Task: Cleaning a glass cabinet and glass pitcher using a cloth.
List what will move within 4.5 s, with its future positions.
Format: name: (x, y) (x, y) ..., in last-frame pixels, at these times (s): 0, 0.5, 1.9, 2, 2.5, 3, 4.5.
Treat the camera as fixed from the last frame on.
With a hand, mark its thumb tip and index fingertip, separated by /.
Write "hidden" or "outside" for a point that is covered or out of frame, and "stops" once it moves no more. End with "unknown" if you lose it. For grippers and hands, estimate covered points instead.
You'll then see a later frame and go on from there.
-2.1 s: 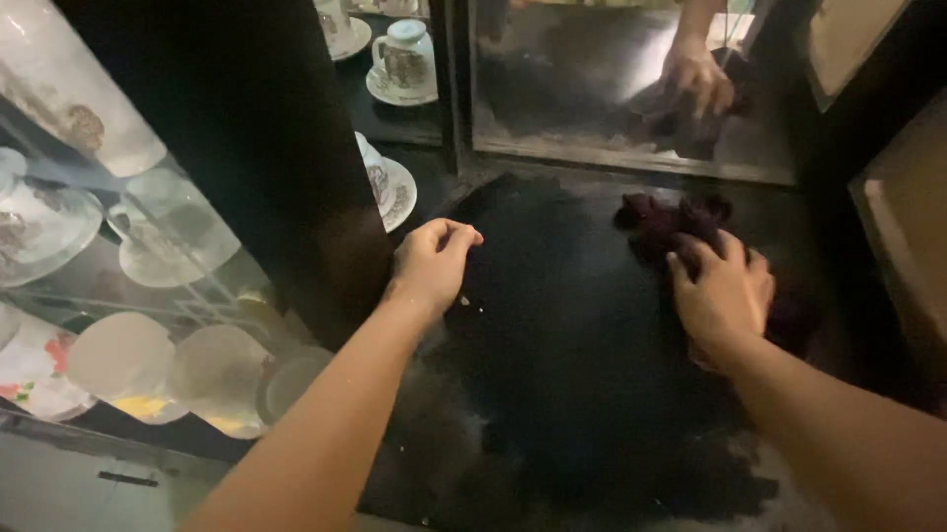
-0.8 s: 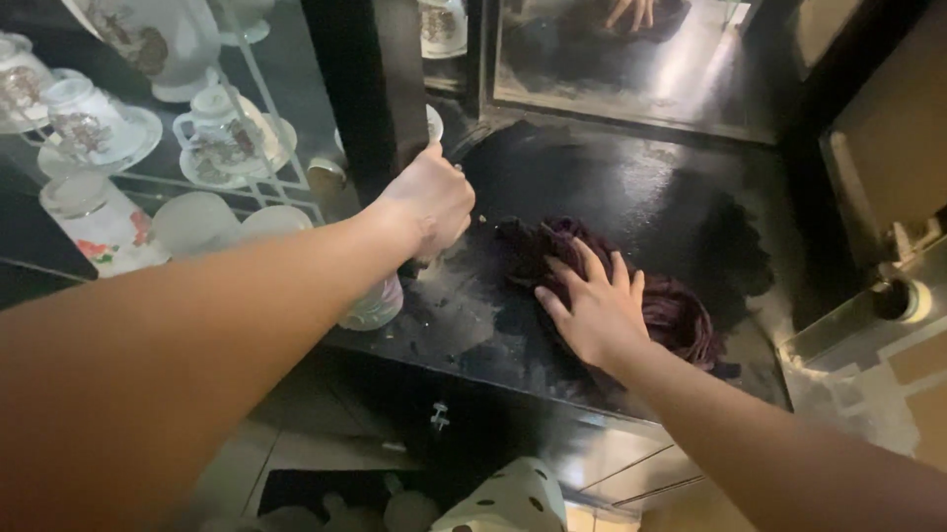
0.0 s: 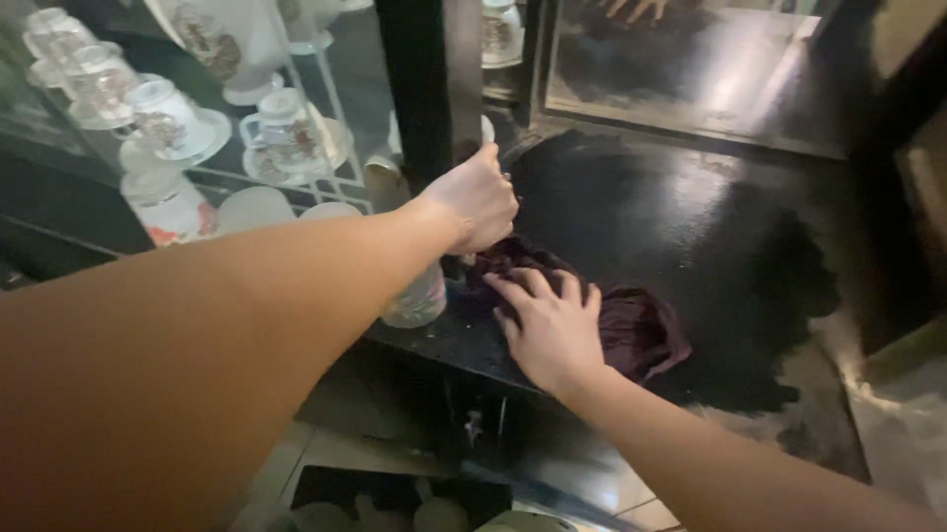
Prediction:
dark maroon cloth: (584, 307) (562, 330) (734, 367) (702, 326) (673, 348) (754, 316) (794, 246)
right hand: (498, 318)/(489, 277) (480, 364)/(460, 324) (685, 316)/(693, 298) (723, 282)/(719, 271) (678, 278)/(722, 248) (692, 310)/(723, 277) (769, 229)/(795, 211)

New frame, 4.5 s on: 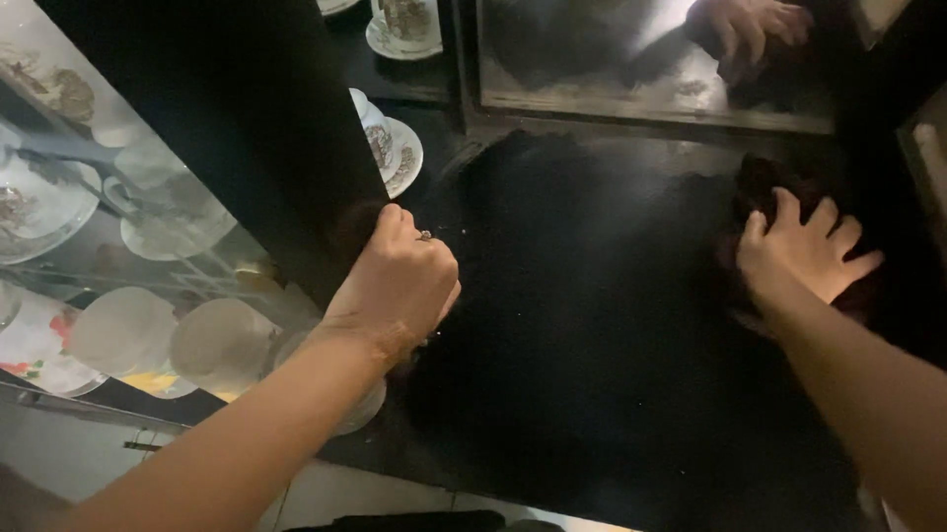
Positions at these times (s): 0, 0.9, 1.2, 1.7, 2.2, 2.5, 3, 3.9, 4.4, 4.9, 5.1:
dark maroon cloth: (792, 236) (669, 199) (627, 198) (546, 185) (536, 190) (514, 224) (571, 262) (642, 146) (673, 158) (638, 158) (589, 146)
left hand: (442, 271)/(403, 285) (441, 299)/(403, 296) (436, 290)/(400, 291) (431, 288)/(398, 293) (431, 295)/(398, 286) (431, 292)/(397, 283) (426, 279)/(394, 283) (423, 276)/(400, 294) (421, 277)/(401, 291) (464, 285)/(436, 285) (485, 297)/(450, 295)
right hand: (763, 219)/(792, 195) (601, 178)/(611, 133) (549, 175)/(542, 135) (471, 198)/(456, 162) (450, 212)/(435, 181) (436, 263)/(414, 236) (502, 285)/(479, 253) (571, 117)/(595, 72) (625, 159)/(626, 117) (562, 157)/(551, 121) (517, 156)/(501, 116)

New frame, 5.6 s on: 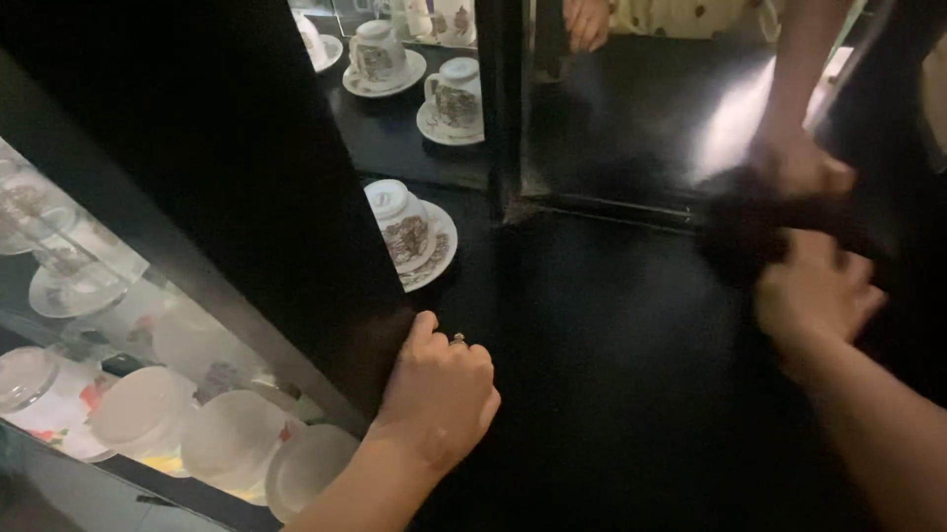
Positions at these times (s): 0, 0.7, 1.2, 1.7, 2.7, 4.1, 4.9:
dark maroon cloth: (784, 266) (854, 308) (883, 343) (823, 327) (767, 508) outside (472, 529)
left hand: (497, 394)/(465, 393) (504, 399)/(472, 405) (514, 395)/(483, 396) (513, 396)/(485, 394) (512, 384)/(478, 390) (502, 374)/(472, 376) (503, 392)/(476, 389)
right hand: (769, 272)/(786, 235) (816, 303)/(867, 266) (855, 330)/(913, 303) (779, 323)/(808, 286) (726, 439)/(718, 391) outside/(776, 496) outside/(453, 450)

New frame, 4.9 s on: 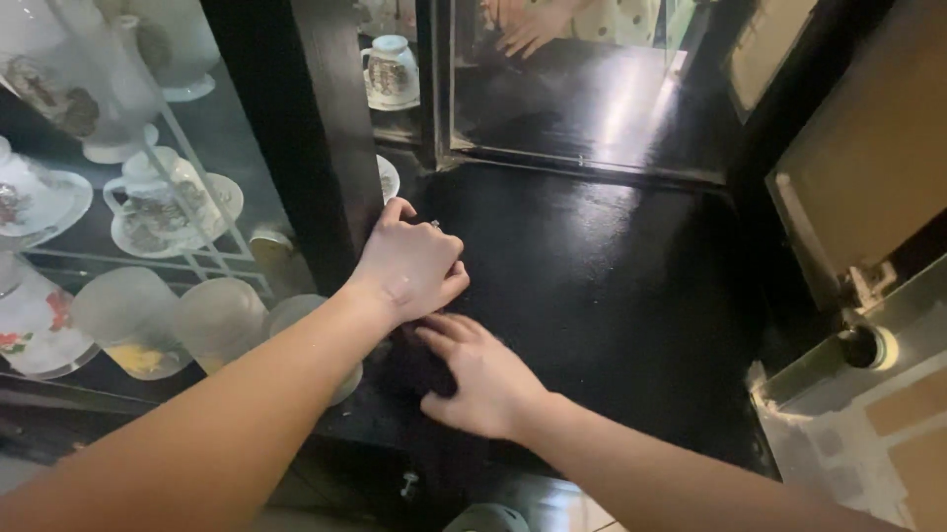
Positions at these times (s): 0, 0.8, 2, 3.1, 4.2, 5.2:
dark maroon cloth: (444, 377) (558, 386) (494, 175) (638, 211) (575, 279) (654, 401)
left hand: (461, 268)/(439, 273) (434, 275)/(411, 279) (448, 285)/(425, 286) (442, 291)/(419, 295) (445, 266)/(426, 276) (443, 270)/(423, 273)
right hand: (431, 403)/(424, 323) (560, 383)/(541, 344) (463, 185)/(460, 164) (614, 221)/(640, 207) (525, 308)/(573, 264) (590, 410)/(630, 365)

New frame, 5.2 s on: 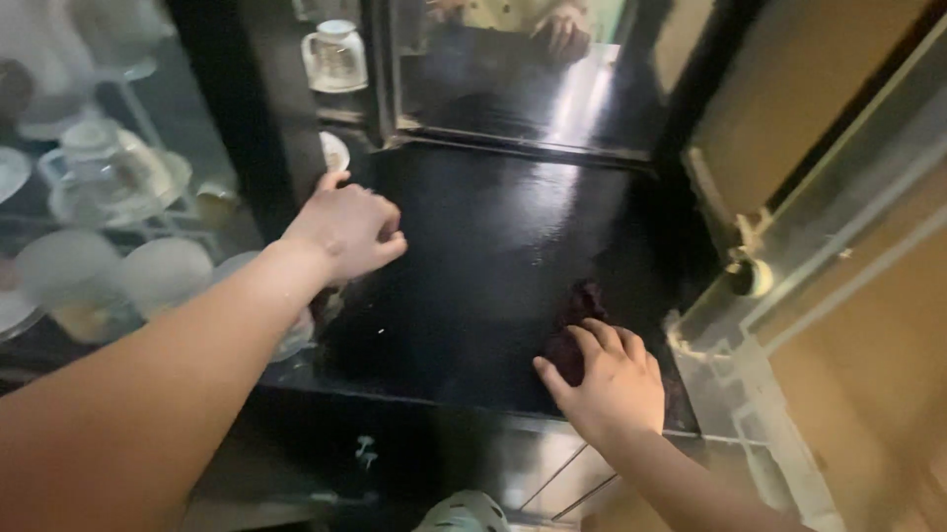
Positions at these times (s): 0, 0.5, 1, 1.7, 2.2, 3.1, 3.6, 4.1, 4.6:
dark maroon cloth: (592, 352) (369, 405) (499, 348) (524, 341) (526, 301) (466, 300) (499, 265) (531, 226) (557, 183)
left hand: (394, 242)/(376, 247) (342, 300)/(325, 308) (360, 353)/(359, 340) (390, 418)/(394, 400) (482, 319)/(465, 261) (436, 187)/(443, 184) (434, 185)/(416, 180) (501, 260)/(478, 257) (375, 161)/(394, 177)
right hand: (535, 364)/(571, 323) (338, 469)/(334, 389) (460, 366)/(486, 322) (509, 327)/(527, 307) (564, 228)/(517, 243) (526, 258)/(562, 240) (574, 180)/(546, 198) (597, 100)/(577, 117) (698, 42)/(705, 55)

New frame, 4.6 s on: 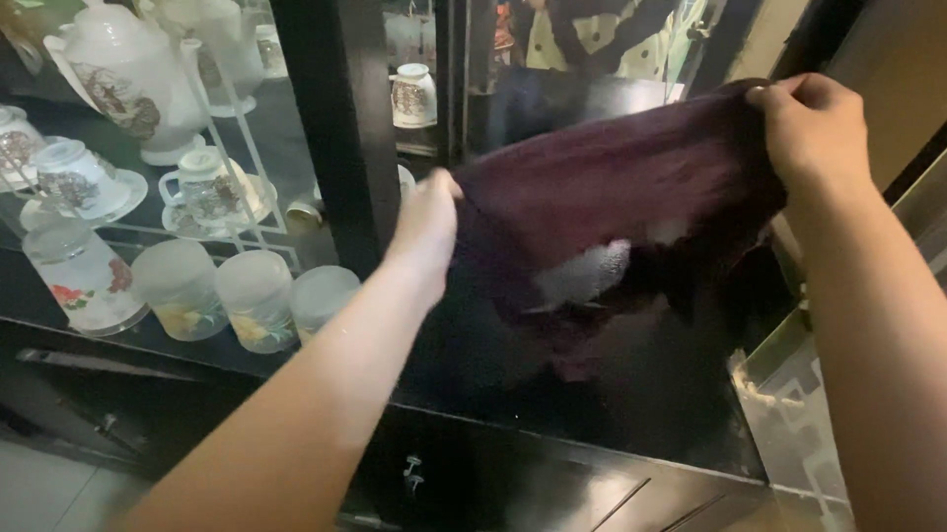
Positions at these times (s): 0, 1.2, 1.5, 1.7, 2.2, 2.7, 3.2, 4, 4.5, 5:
dark maroon cloth: (614, 214) (575, 358) (605, 352) (610, 330) (473, 304) (449, 363) (510, 417) (551, 458) (541, 376) (538, 381)
left hand: (451, 186)/(463, 201) (526, 391)/(513, 362) (570, 368)/(565, 346) (543, 330)/(543, 331) (497, 346)/(485, 365) (454, 362)/(444, 368) (426, 335)/(422, 361) (492, 363)/(486, 371) (503, 341)/(507, 335) (487, 270)/(506, 256)
right hand: (757, 94)/(764, 106) (563, 327)/(606, 317) (617, 326)/(636, 287) (615, 279)/(627, 250) (445, 310)/(444, 273) (401, 394)/(397, 373) (534, 348)/(544, 321) (560, 398)/(603, 394) (600, 258)/(571, 293) (600, 272)/(608, 297)

